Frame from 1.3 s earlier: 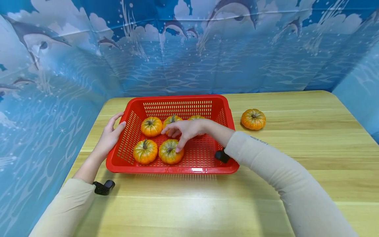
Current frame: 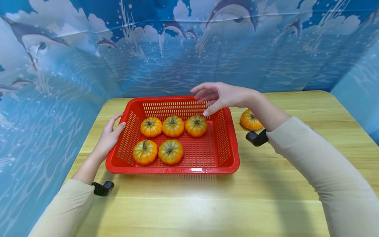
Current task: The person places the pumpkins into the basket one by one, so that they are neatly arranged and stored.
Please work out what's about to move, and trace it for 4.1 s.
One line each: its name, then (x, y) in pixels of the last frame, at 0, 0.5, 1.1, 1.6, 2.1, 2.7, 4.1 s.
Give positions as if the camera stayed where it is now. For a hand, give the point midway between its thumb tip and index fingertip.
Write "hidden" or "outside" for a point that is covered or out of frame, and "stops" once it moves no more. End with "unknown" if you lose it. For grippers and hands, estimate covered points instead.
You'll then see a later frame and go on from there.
right hand: (203, 102) (224, 98) (247, 98) (265, 101) (273, 109) (265, 119) (258, 118)

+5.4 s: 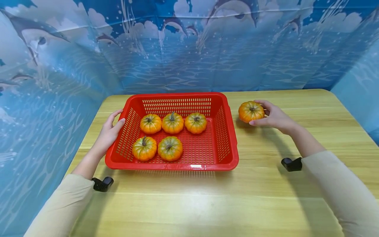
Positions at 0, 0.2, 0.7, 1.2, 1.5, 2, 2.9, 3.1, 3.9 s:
small orange pumpkin: (251, 112) (251, 111) (246, 110) (237, 112) (227, 116) (212, 121) (195, 138) (195, 144) (196, 149)
right hand: (258, 112) (257, 110) (252, 109) (244, 111) (234, 115) (219, 120) (201, 137) (202, 143) (203, 149)

